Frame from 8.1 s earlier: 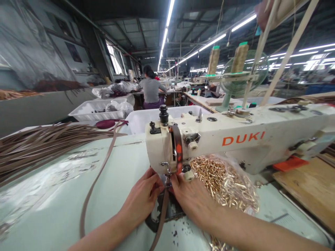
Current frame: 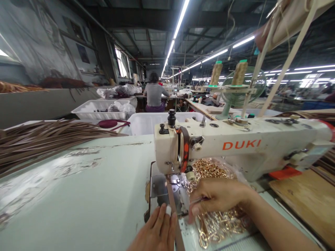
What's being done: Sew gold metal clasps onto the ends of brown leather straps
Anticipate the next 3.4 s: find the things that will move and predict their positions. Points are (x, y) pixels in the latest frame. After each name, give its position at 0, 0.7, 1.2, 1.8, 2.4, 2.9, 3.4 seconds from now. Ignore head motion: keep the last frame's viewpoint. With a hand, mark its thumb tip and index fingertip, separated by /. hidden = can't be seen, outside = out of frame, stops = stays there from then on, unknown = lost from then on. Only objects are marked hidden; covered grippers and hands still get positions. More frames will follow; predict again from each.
brown leather strap: (172, 206) (172, 205) (173, 208) (170, 192) (167, 180) (157, 165) (149, 152)
left hand: (172, 235)/(176, 217) (174, 243)/(175, 214) (180, 233)/(174, 214) (173, 197)/(171, 200) (169, 184)/(171, 178) (169, 183)/(172, 177) (164, 183)/(164, 185)
right hand: (198, 218)/(191, 226) (191, 207)/(190, 209) (185, 207)/(184, 201) (184, 200)/(186, 196) (182, 197)/(183, 194) stops

